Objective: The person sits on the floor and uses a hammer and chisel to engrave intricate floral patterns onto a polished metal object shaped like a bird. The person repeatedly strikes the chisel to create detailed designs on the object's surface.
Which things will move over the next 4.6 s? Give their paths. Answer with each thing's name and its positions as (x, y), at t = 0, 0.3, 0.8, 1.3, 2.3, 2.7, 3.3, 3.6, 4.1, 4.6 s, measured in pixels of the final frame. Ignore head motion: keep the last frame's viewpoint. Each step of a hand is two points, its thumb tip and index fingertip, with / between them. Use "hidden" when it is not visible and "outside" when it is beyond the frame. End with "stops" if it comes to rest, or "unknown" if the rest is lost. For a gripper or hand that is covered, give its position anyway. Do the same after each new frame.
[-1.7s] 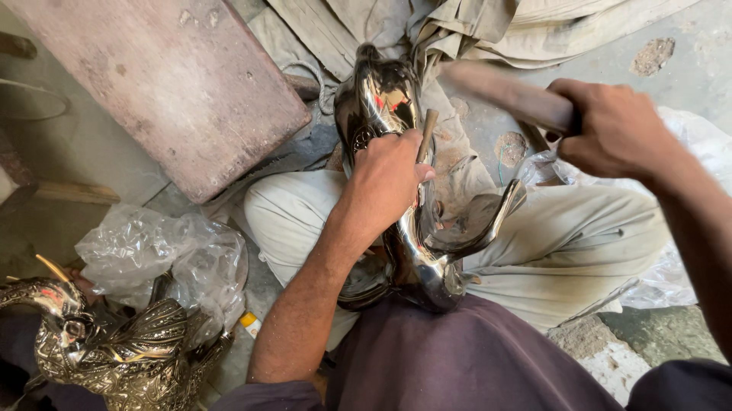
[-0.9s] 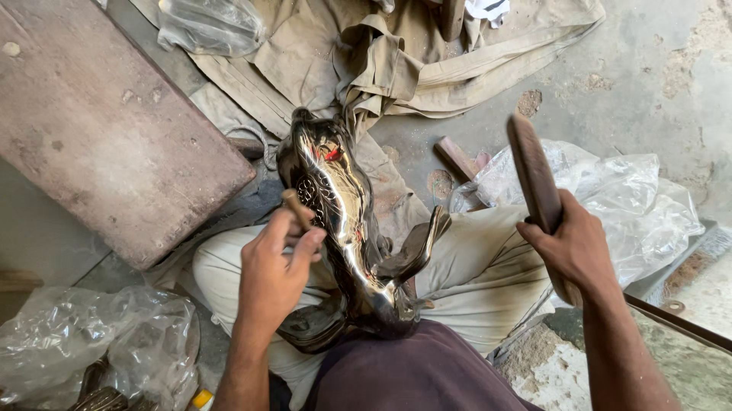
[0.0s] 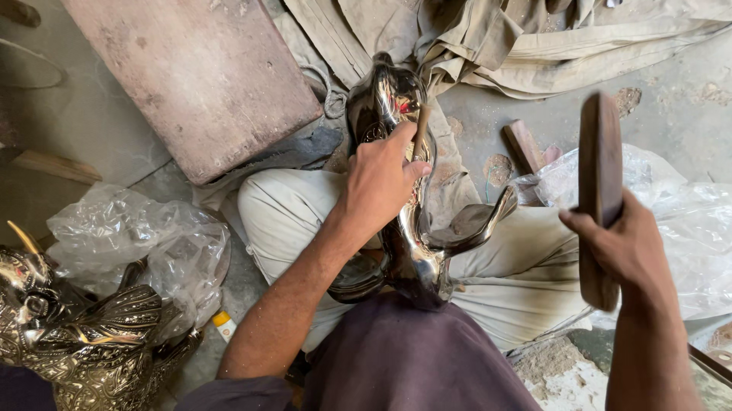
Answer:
flat wooden mallet stick: (600, 200) (552, 98) (514, 101) (470, 50) (464, 47) (498, 69) (566, 123) (542, 147) (537, 112) (463, 68)
small wooden-handled chisel: (420, 135) (430, 133) (429, 134) (375, 146) (370, 152) (382, 150) (433, 143) (446, 155) (372, 145) (371, 156)
polished, partly engraved metal figurine: (400, 188) (403, 186) (404, 187) (396, 186) (395, 183) (393, 178) (391, 171) stops
left hand: (432, 166)/(413, 136) (435, 166)/(419, 144) (431, 167)/(417, 147) (397, 164)/(371, 151) (394, 166)/(370, 161) (400, 168)/(378, 157) (437, 177)/(421, 148) (439, 184)/(431, 160) (394, 166)/(374, 156) (392, 173)/(373, 170)
right hand: (567, 215)/(588, 201) (528, 139)/(553, 107) (538, 141)/(532, 112) (474, 62)/(443, 37) (491, 41)/(471, 28) (536, 59)/(505, 56) (536, 175)/(559, 133) (538, 186)/(547, 147) (530, 150)/(546, 118) (494, 71)/(484, 62)

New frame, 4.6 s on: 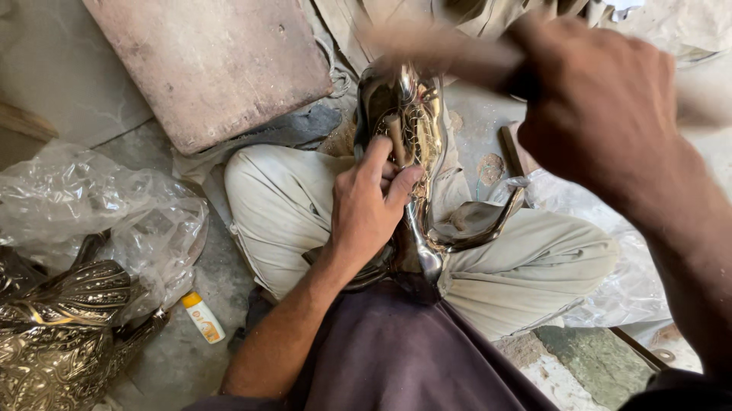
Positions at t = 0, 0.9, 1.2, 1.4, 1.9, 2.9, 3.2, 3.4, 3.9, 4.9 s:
flat wooden mallet stick: (515, 69) (555, 95) (569, 115) (572, 153) (545, 121) (462, 67) (448, 57) (467, 60) (542, 95) (516, 81)
small wooden-handled chisel: (398, 146) (418, 132) (449, 145) (463, 155) (388, 132) (374, 151) (368, 148) (376, 148) (432, 136) (381, 140)
polished, partly engraved metal figurine: (415, 169) (402, 169) (403, 166) (404, 166) (402, 165) (396, 164) stops
left hand: (419, 168)/(397, 162) (434, 173)/(412, 155) (450, 179)/(443, 151) (451, 189)/(455, 159) (411, 162)/(391, 152) (399, 168)/(377, 169) (394, 162)/(376, 160) (399, 163)/(378, 162) (437, 168)/(420, 158) (400, 163)/(389, 157)
right hand: (547, 78)/(539, 66) (607, 102)/(582, 90) (567, 172)/(571, 141) (559, 203)/(568, 165) (558, 158)/(565, 131) (457, 41)/(474, 45) (489, 44)/(456, 17) (522, 52)/(506, 45) (557, 140)/(549, 84) (543, 71)/(536, 61)

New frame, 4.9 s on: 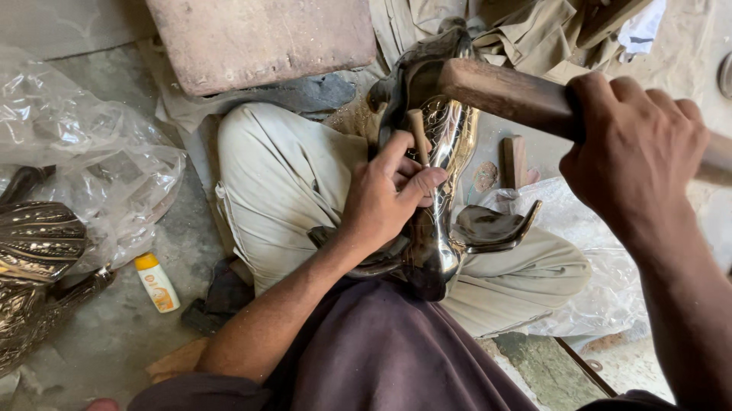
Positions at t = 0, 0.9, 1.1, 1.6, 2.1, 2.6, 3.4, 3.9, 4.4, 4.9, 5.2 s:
flat wooden mallet stick: (566, 114) (507, 60) (517, 84) (581, 93) (574, 86) (599, 43) outside outside outside (566, 98) (609, 124)
small wooden-handled chisel: (422, 142) (394, 153) (405, 161) (417, 113) (439, 124) (440, 128) (388, 119) (389, 115) (397, 116) (459, 136) (445, 143)
left hand: (440, 172)/(424, 161) (422, 174)/(399, 169) (426, 183)/(404, 177) (433, 140)/(424, 118) (439, 152)/(437, 124) (440, 150)/(438, 136) (409, 138)/(396, 139) (413, 131)/(395, 134) (421, 138)/(406, 133) (451, 164)/(449, 153) (440, 167)/(444, 147)
right hand: (596, 111)/(593, 100) (512, 52)/(511, 64) (550, 67)/(532, 78) (616, 145)/(621, 81) (619, 98)/(604, 65) (607, 102)/(608, 57) outside outside outside (604, 107)/(585, 71) (602, 144)/(618, 113)

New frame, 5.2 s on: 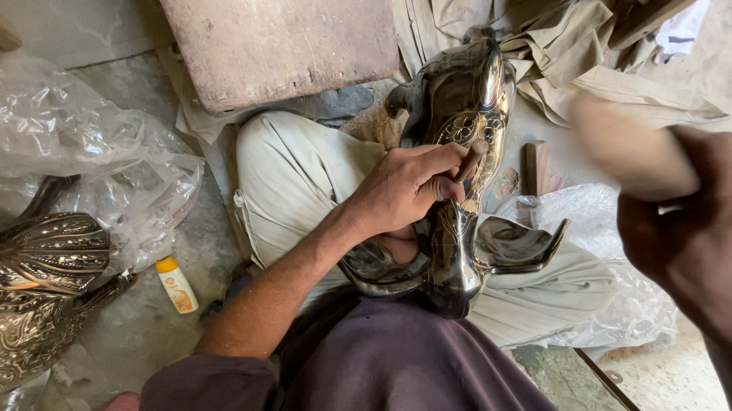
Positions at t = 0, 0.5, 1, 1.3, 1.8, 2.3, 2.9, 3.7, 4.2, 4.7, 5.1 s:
flat wooden mallet stick: (646, 158) (618, 158) (564, 84) (504, 20) (483, 24) (526, 26) (540, 55) (686, 112) (629, 163) (602, 100) (531, 77)
small wooden-handled chisel: (469, 167) (447, 160) (435, 140) (421, 135) (409, 144) (408, 130) (433, 133) (493, 160) (480, 177) (448, 157) (419, 155)
left hand: (463, 191)/(468, 171) (457, 178)/(455, 168) (449, 170)/(438, 162) (441, 163)/(428, 158) (434, 166)/(417, 167) (431, 151)/(418, 141) (453, 158)/(432, 152) (476, 180)/(493, 162) (470, 202)/(487, 174) (462, 180)/(451, 166) (443, 178)/(425, 177)
right hand: (638, 178)/(657, 147) (637, 160)/(651, 132) (589, 91)/(586, 64) (559, 60)/(525, 46) (505, 16)/(501, 20) (607, 57)/(560, 16) (579, 51)/(547, 33) (643, 171)/(640, 149) (647, 166)/(648, 154) (625, 122)/(621, 90) (564, 60)/(551, 45)

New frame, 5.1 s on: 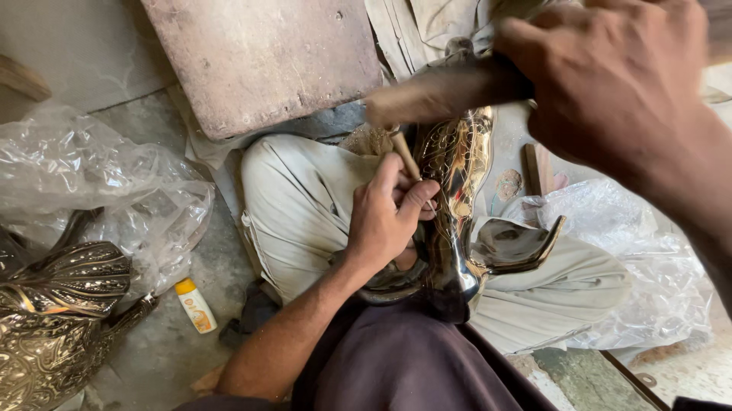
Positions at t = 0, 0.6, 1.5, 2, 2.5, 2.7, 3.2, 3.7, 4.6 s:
flat wooden mallet stick: (503, 78) (480, 59) (542, 70) (569, 70) (635, 150) (653, 168) (575, 132) (511, 78) (559, 117)
small wooden-handled chisel: (409, 162) (405, 172) (430, 150) (443, 154) (471, 191) (478, 202) (452, 184) (419, 177) (450, 168)
left hand: (435, 182)/(418, 182) (431, 185)/(411, 186) (452, 172)/(432, 170) (461, 182)/(444, 170) (460, 201)/(482, 186) (460, 211)/(487, 199) (461, 204)/(457, 186) (442, 194)/(428, 191) (469, 196)/(449, 185)
right hand: (532, 58)/(518, 45) (514, 36)/(487, 22) (588, 84)/(561, 58) (605, 116)/(585, 68) (623, 193)/(637, 170) (625, 183)/(654, 160) (603, 153)/(592, 119) (540, 79)/(514, 48) (604, 117)/(588, 104)

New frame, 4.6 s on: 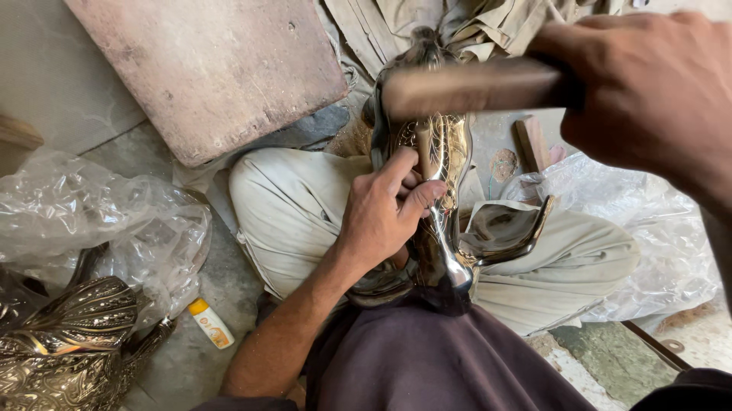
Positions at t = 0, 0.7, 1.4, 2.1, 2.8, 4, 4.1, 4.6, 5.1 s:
flat wooden mallet stick: (532, 85) (683, 162) (552, 121) (504, 89) (539, 120) (645, 285) (646, 288) (646, 283) hidden
small wooden-handled chisel: (423, 158) (476, 198) (435, 165) (416, 164) (446, 167) (259, 275) (262, 273) (302, 252) (232, 290)
polished, partly engraved metal figurine: (435, 180) (430, 173) (431, 178) (447, 173) (440, 181) (429, 250) stops
left hand: (445, 184)/(426, 175) (453, 202)/(485, 192) (445, 194)/(434, 175) (438, 182)/(420, 183) (456, 195)/(444, 178) (286, 282)/(272, 266) (290, 279)/(276, 264) (329, 267)/(318, 253) (256, 296)/(236, 287)
right hand: (578, 77)/(560, 66) (612, 162)/(616, 152) (586, 123)/(586, 114) (546, 81)/(516, 70) (597, 133)/(571, 113) (614, 274)/(629, 266) (613, 277)/(629, 267) (611, 273)/(620, 266) (518, 202)/(528, 195)

